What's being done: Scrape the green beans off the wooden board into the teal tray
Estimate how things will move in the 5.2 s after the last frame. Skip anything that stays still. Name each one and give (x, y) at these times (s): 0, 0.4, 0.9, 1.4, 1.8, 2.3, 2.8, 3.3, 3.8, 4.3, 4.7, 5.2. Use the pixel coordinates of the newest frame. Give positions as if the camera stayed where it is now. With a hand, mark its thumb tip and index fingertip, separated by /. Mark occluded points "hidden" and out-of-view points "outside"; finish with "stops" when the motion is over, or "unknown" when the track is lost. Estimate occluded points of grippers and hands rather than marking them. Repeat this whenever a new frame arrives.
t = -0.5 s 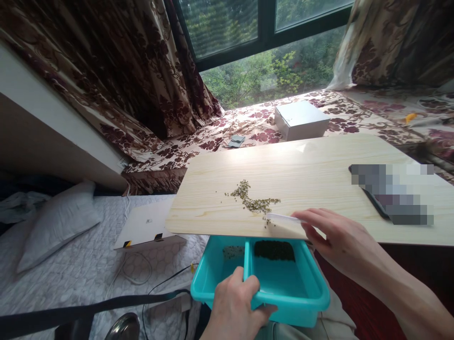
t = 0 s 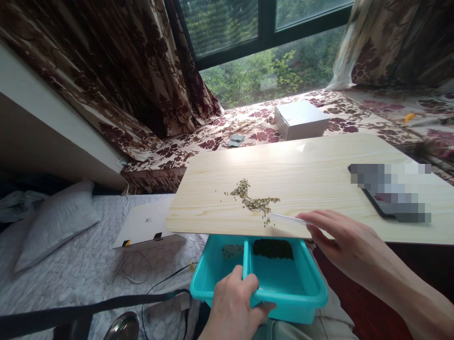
teal two-compartment tray: (259, 277) (259, 277) (259, 277) (258, 277) (258, 277) (258, 277) (285, 289) (293, 291) (250, 281) (247, 280) stops
white plastic scraper card: (291, 222) (288, 219) (281, 222) (285, 227) (296, 234) (287, 224) (300, 221) (290, 223) (280, 214) (285, 217) (286, 220) (288, 226)
left hand: (259, 303)/(251, 299) (260, 302)/(252, 298) (258, 302)/(252, 298) (257, 300)/(250, 298) (258, 301)/(251, 298) (258, 300)/(251, 296) (286, 332)/(272, 309) outside/(279, 313) (248, 313)/(242, 305) (243, 306)/(239, 304) stops
right hand: (312, 224)/(294, 220) (310, 221)/(292, 216) (302, 220)/(283, 217) (309, 227)/(290, 225) (318, 237)/(302, 232) (305, 225)/(290, 221) (319, 227)/(301, 222) (311, 227)/(291, 224) (300, 212)/(284, 209) (305, 217)/(288, 215) (307, 219)/(289, 217) (309, 225)/(291, 224)

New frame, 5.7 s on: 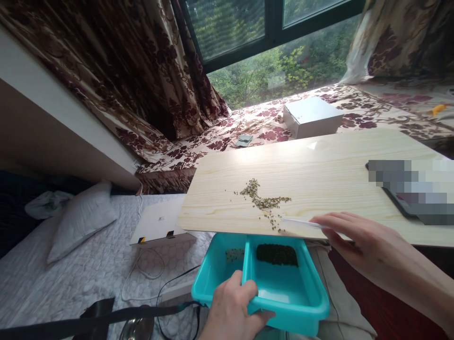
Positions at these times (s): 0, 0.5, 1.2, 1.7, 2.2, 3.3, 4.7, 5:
white plastic scraper card: (303, 226) (303, 226) (303, 233) (304, 227) (307, 221) (295, 225) (298, 217) (288, 220)
right hand: (326, 227)/(307, 224) (326, 226)/(306, 223) (330, 234)/(310, 231) (330, 228)/(309, 223) (330, 222)/(312, 217) (318, 223)/(298, 218) (321, 216)/(305, 210) (310, 218)/(293, 214)

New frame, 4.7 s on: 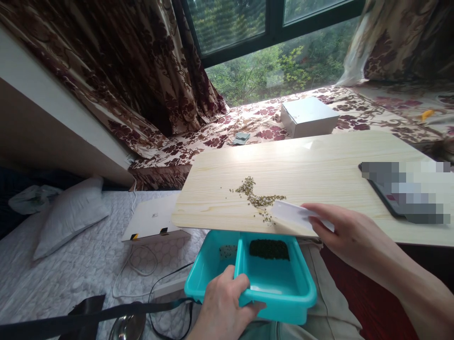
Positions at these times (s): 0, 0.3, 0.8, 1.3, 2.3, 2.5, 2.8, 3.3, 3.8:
white plastic scraper card: (292, 214) (283, 218) (284, 217) (281, 222) (284, 226) (288, 224) (283, 226) (292, 226) (289, 229)
right hand: (314, 214)/(300, 208) (304, 216)/(287, 211) (305, 218)/(289, 213) (302, 220)/(285, 216) (307, 224)/(288, 220) (311, 223)/(292, 218) (306, 224)/(287, 222) (314, 225)/(296, 222) (312, 227)/(294, 224)

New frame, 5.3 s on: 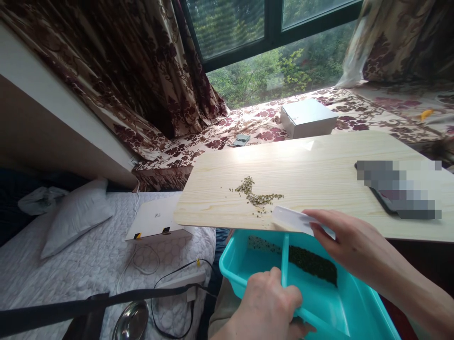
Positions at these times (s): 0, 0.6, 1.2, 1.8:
teal two-compartment tray: (301, 285) (289, 283) (256, 277) (254, 277)
white plastic scraper card: (294, 220) (298, 213) (286, 209) (276, 208)
left hand: outside/(290, 306) (294, 331)/(275, 304) (254, 307)/(246, 300) (251, 307)/(243, 301)
right hand: (314, 220)/(298, 214) (317, 213)/(301, 207) (305, 209)/(292, 203) (293, 207)/(279, 203)

